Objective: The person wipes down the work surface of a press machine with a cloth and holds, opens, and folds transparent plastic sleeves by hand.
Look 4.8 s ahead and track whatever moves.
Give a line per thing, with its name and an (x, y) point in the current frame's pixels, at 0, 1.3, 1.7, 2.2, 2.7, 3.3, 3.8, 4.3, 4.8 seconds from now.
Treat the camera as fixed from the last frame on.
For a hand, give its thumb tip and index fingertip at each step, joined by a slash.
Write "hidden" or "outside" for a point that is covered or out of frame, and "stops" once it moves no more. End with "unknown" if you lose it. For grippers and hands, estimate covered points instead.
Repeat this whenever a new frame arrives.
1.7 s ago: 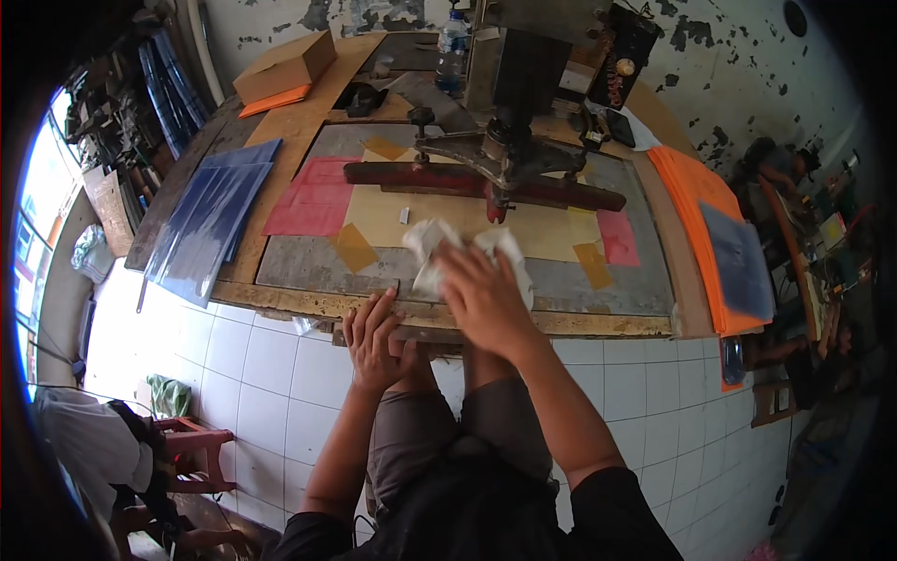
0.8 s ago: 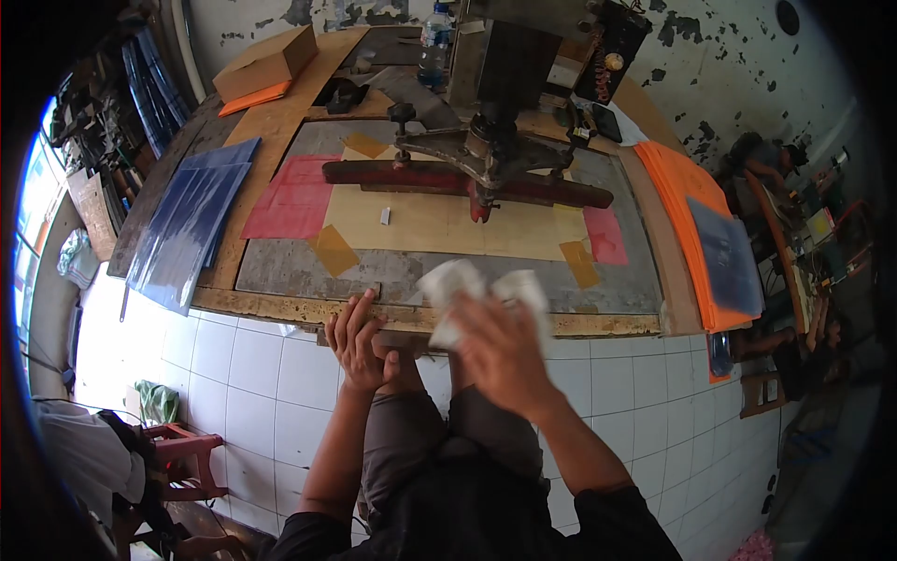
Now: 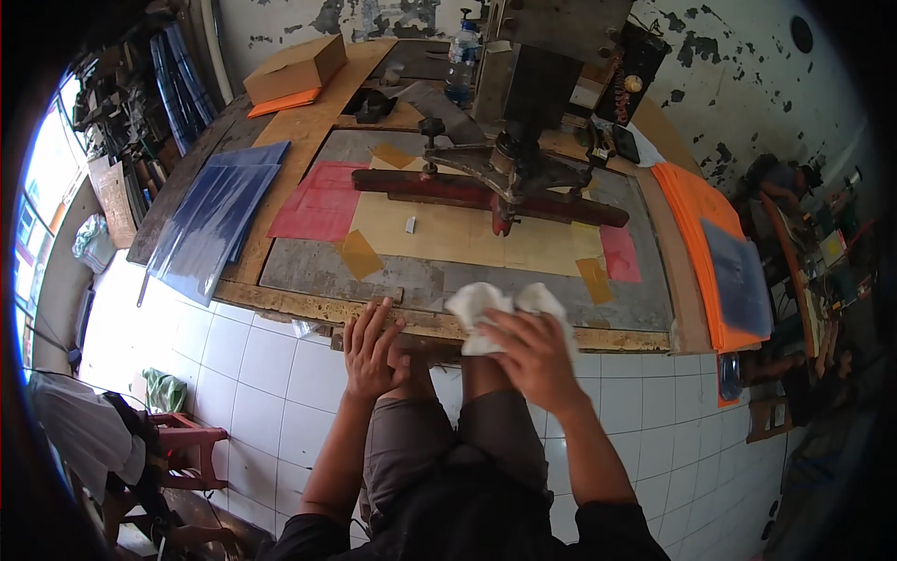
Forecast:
white wiping cloth: (510, 310) (687, 286) (688, 285) (687, 284) (694, 295) stops
left hand: (407, 352)/(392, 317) (376, 334)/(344, 320) stops
right hand: (501, 354)/(487, 325) (682, 286)/(686, 274) (681, 286)/(686, 274) (682, 286)/(687, 274) (629, 317)/(642, 288) (545, 341)/(527, 320) (561, 360)/(543, 338) (538, 350)/(523, 329) (567, 360)/(555, 348)

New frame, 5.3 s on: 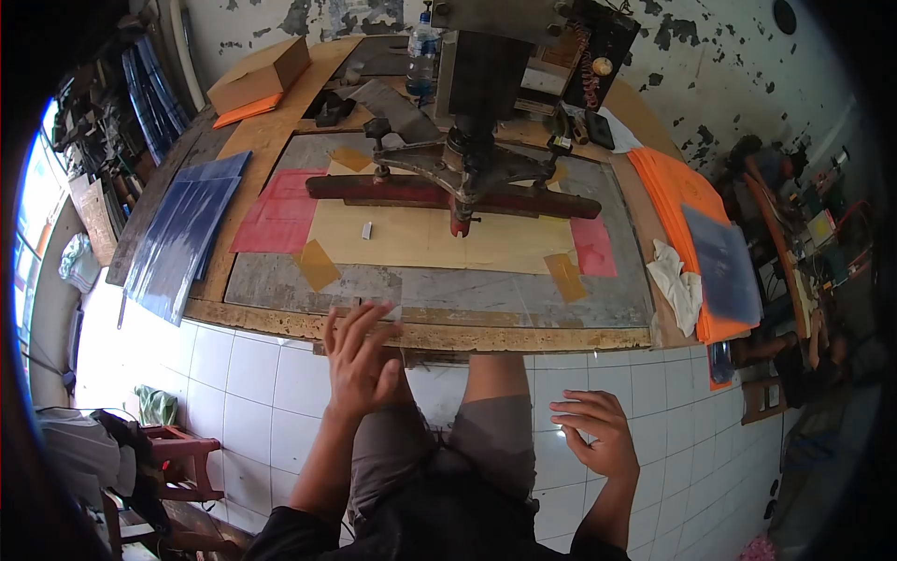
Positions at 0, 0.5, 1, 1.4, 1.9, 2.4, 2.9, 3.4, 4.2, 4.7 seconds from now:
white wiping cloth: (676, 285) (668, 274) (568, 285) (476, 287) (438, 303) (436, 308) (389, 298) (392, 296) (523, 290) (573, 297)
left hand: (397, 356)/(391, 324) (408, 373)/(403, 337) (418, 379)/(412, 339) (414, 379)/(412, 338) (413, 375)/(413, 337) (412, 372)/(412, 337) stops
right hand: (566, 428)/(555, 421) (669, 291)/(685, 265) (591, 296)/(591, 258) (501, 291)/(496, 260) (458, 332)/(452, 309) (467, 323)/(461, 312) (413, 318)/(398, 308) (419, 323)/(402, 310) (532, 312)/(523, 299) (578, 316)/(572, 299)

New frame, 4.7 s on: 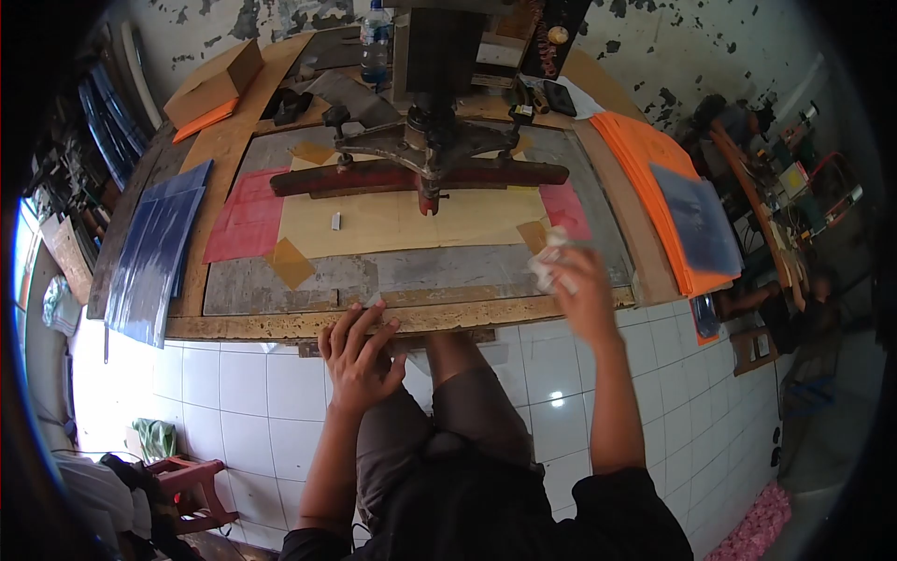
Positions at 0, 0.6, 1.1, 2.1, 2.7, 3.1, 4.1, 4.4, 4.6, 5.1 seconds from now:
white wiping cloth: (551, 261) (647, 236) stops
clear plastic sleeve: (428, 285) (427, 274) (446, 202) (434, 43) (433, 45) (440, 49) (445, 38) (452, 38) (475, 43) (470, 63)
left hand: (399, 353)/(394, 324) (392, 321)/(385, 293) (358, 198)/(357, 189) outside outside outside outside outside outside outside
right hand: (558, 281)/(550, 265) (514, 254)/(508, 226) (568, 176)/(567, 159) outside outside outside outside outside outside (465, 22)/outside

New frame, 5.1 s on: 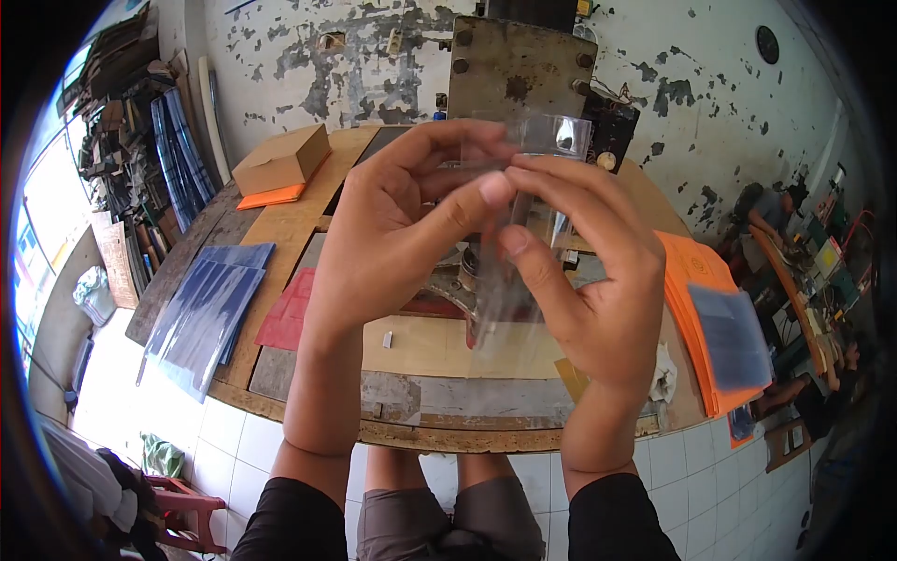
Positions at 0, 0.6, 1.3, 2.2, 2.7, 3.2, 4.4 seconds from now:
clear plastic sleeve: (521, 231) (511, 279) (505, 284) (502, 253) (509, 232) (509, 232) (530, 245)
left hand: (492, 174)/(496, 129) (508, 226)/(515, 167) (507, 229)/(520, 158) (496, 171)/(500, 167) (458, 134)/(462, 133) (460, 138)/(463, 136) (474, 161)/(480, 164)
right hand: (516, 233)/(523, 181) (552, 207)/(557, 167) (560, 206)/(556, 179) (557, 203)/(563, 168) (585, 179)/(591, 145) (586, 180)/(594, 146) (598, 189)/(603, 156)

